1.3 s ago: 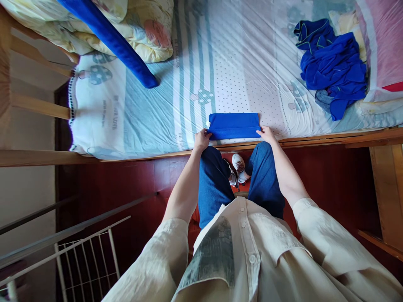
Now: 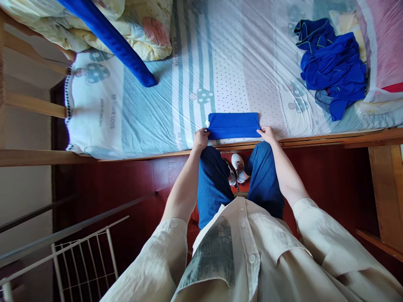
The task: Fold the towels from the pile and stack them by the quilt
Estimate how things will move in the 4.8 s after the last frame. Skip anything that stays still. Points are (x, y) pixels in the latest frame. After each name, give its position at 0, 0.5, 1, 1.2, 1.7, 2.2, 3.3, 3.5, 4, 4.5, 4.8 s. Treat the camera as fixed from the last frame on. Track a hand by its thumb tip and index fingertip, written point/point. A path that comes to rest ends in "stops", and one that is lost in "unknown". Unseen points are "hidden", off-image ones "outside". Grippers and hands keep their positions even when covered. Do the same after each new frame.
left hand: (207, 132)/(209, 129) (210, 132)/(212, 128) (212, 138)/(216, 126) (209, 137)/(215, 126) (207, 130)/(208, 127) (206, 130)/(208, 129) (207, 126)/(208, 131) (208, 125)/(208, 131) (212, 133)/(206, 133) (212, 128)/(210, 131) (212, 124)/(208, 126)
right hand: (253, 128)/(261, 133) (257, 127)/(257, 125) (255, 136)/(251, 125) (257, 132)/(252, 124) (255, 126)/(257, 128) (255, 125)/(257, 131) (253, 122)/(257, 130) (253, 122)/(257, 130) (262, 122)/(260, 124) (219, 136)/(216, 115) (215, 132)/(210, 118)

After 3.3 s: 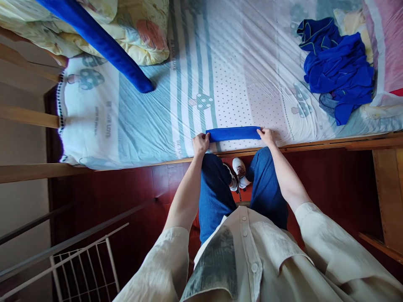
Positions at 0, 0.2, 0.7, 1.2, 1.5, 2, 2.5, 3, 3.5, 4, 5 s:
blue towel: (234, 133) (233, 134) (235, 133) (239, 132) (241, 131) (214, 119) (156, 90) (126, 70) (122, 59) (125, 61) (124, 86)
left hand: (207, 132)/(208, 138) (208, 132)/(208, 137) (212, 141)/(206, 141) (213, 135)/(210, 138) (212, 131)/(208, 133) (184, 106)/(181, 109) (166, 107)/(153, 99) (153, 95)/(139, 90) (152, 93)/(139, 85) (154, 95)/(142, 86) (166, 125)/(153, 117)
right hand: (255, 128)/(259, 135) (255, 127)/(259, 135) (265, 128)/(262, 129) (220, 143)/(216, 122) (216, 139)/(211, 124) (194, 116)/(190, 102) (106, 69)/(119, 49) (59, 37)/(71, 16) (52, 25)/(66, 2) (80, 40)/(80, 15) (180, 94)/(189, 74)

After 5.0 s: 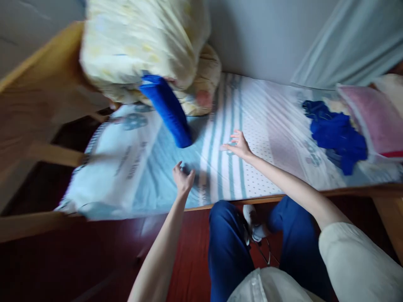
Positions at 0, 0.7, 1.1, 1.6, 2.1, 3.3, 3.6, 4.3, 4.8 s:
blue towel: hidden hidden (334, 133) (330, 143) (359, 222) (319, 246) (340, 260) (333, 283) (345, 291)
left hand: (196, 168)/(185, 160) (234, 202)/(230, 197) (233, 200)/(229, 197) (240, 200)/(237, 197) (312, 239)/(311, 234) (224, 246)/(207, 227) (207, 245)/(193, 224) (122, 280)/(143, 236) outside/(121, 288)
right hand: (223, 145)/(232, 130) (324, 162)/(325, 156) (322, 147)/(320, 144) (314, 161)/(304, 159) (312, 244)/(309, 242) (388, 210)/(377, 204) outside outside outside

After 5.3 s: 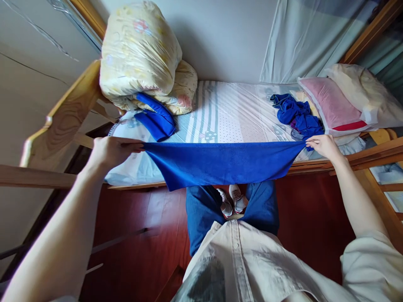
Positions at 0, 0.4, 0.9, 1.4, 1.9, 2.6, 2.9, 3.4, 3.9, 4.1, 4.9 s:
blue towel: (224, 163) (219, 125) (225, 138) (227, 144) (227, 150) (224, 151) (225, 152) (226, 152) stops
left hand: (139, 142)/(141, 142) (142, 111)/(146, 112) (176, 150)/(179, 152) (181, 165)/(183, 166) (178, 172)/(182, 173) (217, 157)/(217, 150) (217, 157)/(217, 150) (216, 157)/(216, 151) (201, 155)/(199, 149) (190, 154)/(186, 148) (205, 146)/(201, 140)
right hand: (305, 142)/(303, 143) (294, 120)/(291, 119) (278, 145)/(274, 145) (276, 157)/(272, 158) (278, 163)/(274, 163) (219, 157)/(215, 151) (247, 151)/(245, 146) (263, 150)/(264, 144) stops

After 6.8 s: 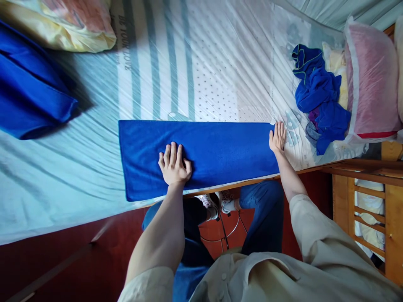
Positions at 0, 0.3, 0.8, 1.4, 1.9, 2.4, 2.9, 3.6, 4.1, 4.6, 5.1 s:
blue towel: (208, 156) (211, 156) (220, 154) (221, 155) (217, 155) (224, 158) (224, 158) (224, 158) (224, 158) (224, 158) (221, 154)
left hand: (188, 159)/(182, 143) (187, 159)/(181, 143) (153, 168)/(148, 153) (181, 150)/(182, 135) (151, 153)/(141, 137) (163, 209)/(159, 194) (195, 207)/(184, 192) (193, 207)/(182, 192) (204, 202)/(203, 183) (218, 172)/(225, 161) (225, 125)/(229, 120)
right hand: (272, 130)/(276, 121) (263, 150)/(266, 139) (271, 151)/(274, 140) (262, 139)/(266, 127) (276, 142)/(279, 132) (281, 173)/(282, 164) (244, 198)/(239, 194) (223, 197)/(219, 189) (224, 182)/(224, 181) stops

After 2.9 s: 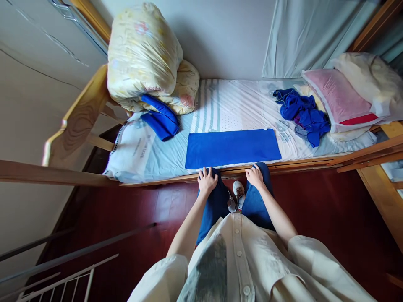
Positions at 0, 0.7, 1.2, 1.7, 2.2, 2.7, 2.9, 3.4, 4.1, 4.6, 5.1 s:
blue towel: (233, 148) (233, 148) (233, 148) (233, 148) (231, 146) (232, 145) (234, 143) (239, 137) (247, 121) (251, 122) (246, 126)
left hand: (215, 174)/(210, 167) (214, 174)/(209, 167) (221, 174)/(220, 163) (230, 160)/(235, 155) (234, 133)/(237, 132) (234, 128)/(236, 129) (234, 123)/(236, 122) (227, 103)/(227, 101) (209, 82)/(206, 80) (213, 88)/(206, 82) (205, 95)/(200, 91)
right hand: (246, 171)/(243, 171) (232, 170)/(230, 167) (233, 164)/(234, 164) (234, 163)/(234, 164) (234, 165)/(234, 166) (235, 166)/(234, 165) (238, 165)/(236, 166) (263, 141)/(263, 147) (288, 99)/(294, 96) (293, 96)/(296, 96) (290, 110)/(295, 106)

